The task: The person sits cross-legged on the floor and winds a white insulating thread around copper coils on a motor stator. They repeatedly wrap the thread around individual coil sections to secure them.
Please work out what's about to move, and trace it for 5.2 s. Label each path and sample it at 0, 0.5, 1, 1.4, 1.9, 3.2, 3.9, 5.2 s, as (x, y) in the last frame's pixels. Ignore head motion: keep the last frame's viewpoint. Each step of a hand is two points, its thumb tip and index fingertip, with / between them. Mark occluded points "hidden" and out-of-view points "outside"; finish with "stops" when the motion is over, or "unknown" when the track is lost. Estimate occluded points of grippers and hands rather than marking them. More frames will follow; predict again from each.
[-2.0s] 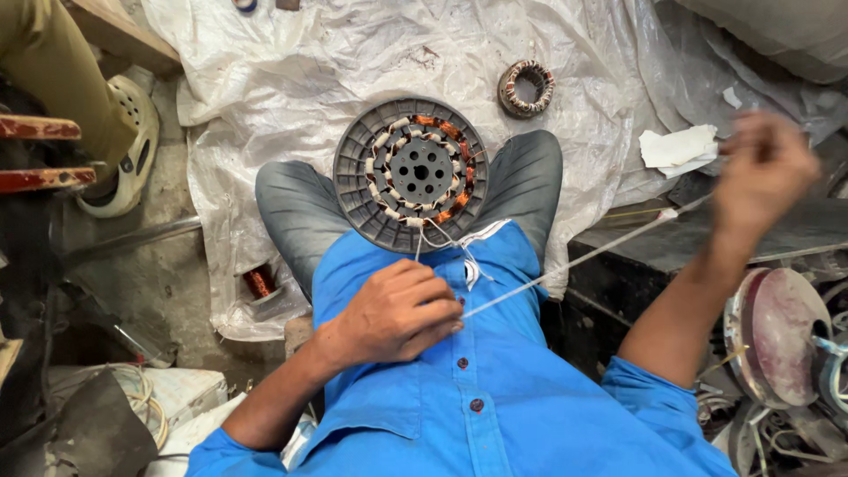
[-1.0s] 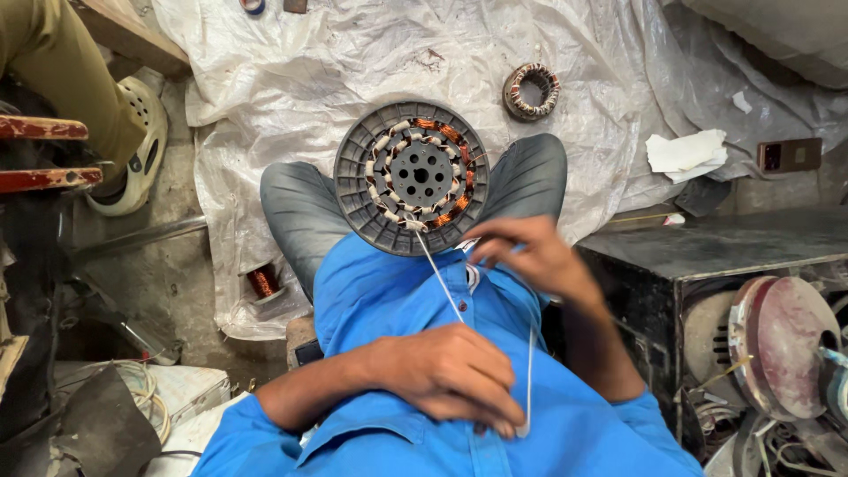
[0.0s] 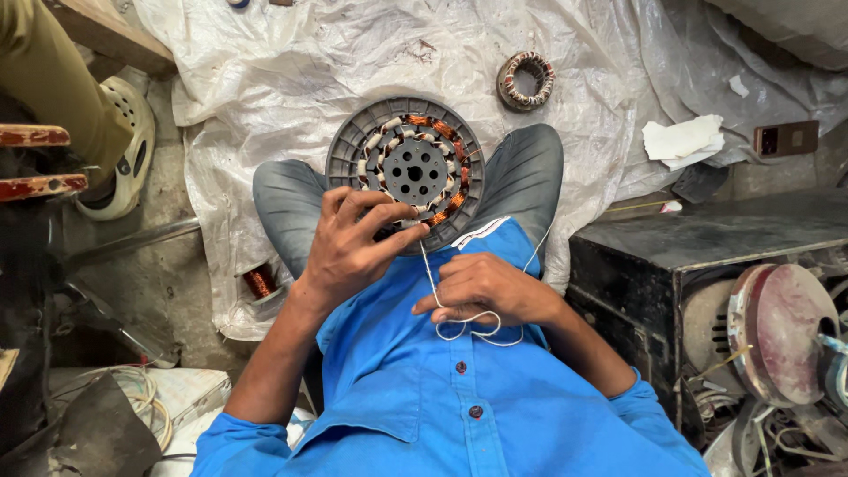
white insulating thread: (440, 302) (425, 299) (424, 300) (451, 297) (528, 252) (504, 226) (509, 242) (476, 271)
left hand: (405, 237)/(424, 225) (415, 238)/(422, 218) (415, 237)/(413, 219) (429, 268)/(437, 252) (470, 291)/(477, 273) (499, 269)/(493, 252) (505, 269)/(502, 245) (444, 256)/(439, 234)
right hand: (433, 326)/(417, 310) (421, 332)/(404, 313) (421, 329)/(399, 306) (451, 325)/(442, 305) (680, 148)/(672, 136) (502, 325)/(479, 220) (508, 323)/(487, 229) (461, 236)/(465, 221)

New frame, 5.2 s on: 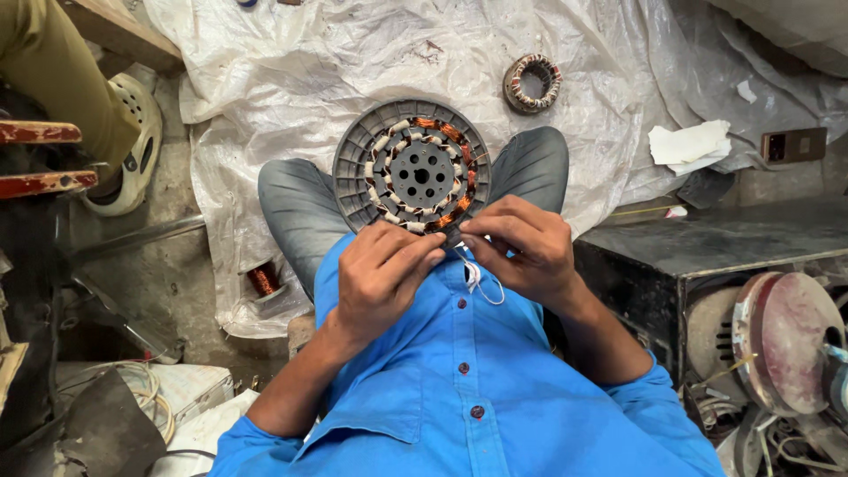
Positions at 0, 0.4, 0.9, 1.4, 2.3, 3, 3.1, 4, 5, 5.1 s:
white insulating thread: (477, 272) (457, 259) (440, 252) (448, 256) (449, 252) (438, 243) (443, 247) (437, 251) (494, 277) (521, 254)
left hand: (444, 256)/(440, 234) (425, 255)/(417, 242) (412, 252)/(412, 242) (418, 262)/(417, 267) (402, 243)/(396, 245) (412, 243)/(403, 229) (416, 244)/(407, 227) (445, 307)/(428, 285) (453, 303)/(437, 292) (453, 307)/(438, 295)
right hand: (462, 237)/(466, 221) (454, 249)/(453, 232) (446, 266)/(449, 251) (461, 252)/(462, 242) (444, 207)/(443, 203) (443, 224)/(444, 216) (444, 214)/(443, 206) (432, 314)/(429, 299) (601, 241)/(590, 231) (727, 160)/(718, 153)

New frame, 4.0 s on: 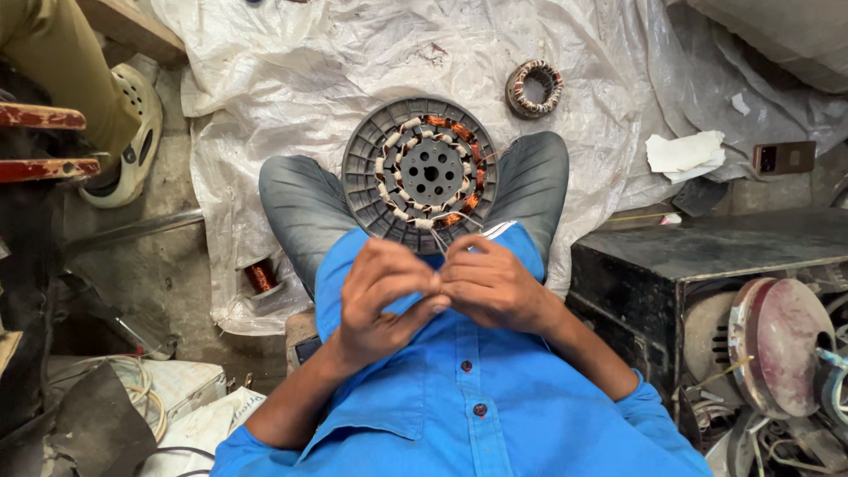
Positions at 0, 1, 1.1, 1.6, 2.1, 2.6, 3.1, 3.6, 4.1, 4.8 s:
white insulating thread: (444, 245) (499, 272) (527, 250) (486, 282) (462, 262) (459, 262) (438, 256) (435, 257) (501, 239) (532, 259)
left hand: (452, 302)/(436, 279) (458, 298)/(443, 287) (459, 302)/(443, 290) (464, 308)/(454, 293) (487, 312)/(485, 297) (454, 275)/(458, 258) (424, 230)/(424, 212) (427, 230)/(433, 214) (296, 263)/(289, 251) (286, 299)/(276, 293)
right hand: (437, 309)/(435, 294) (607, 238)/(596, 228) (732, 160)/(723, 153) (562, 275)/(539, 259) (475, 233)/(470, 221) (453, 254)/(452, 244) (447, 269)/(437, 262) (440, 276)/(429, 268) (554, 243)/(551, 235) (611, 291)/(607, 274)

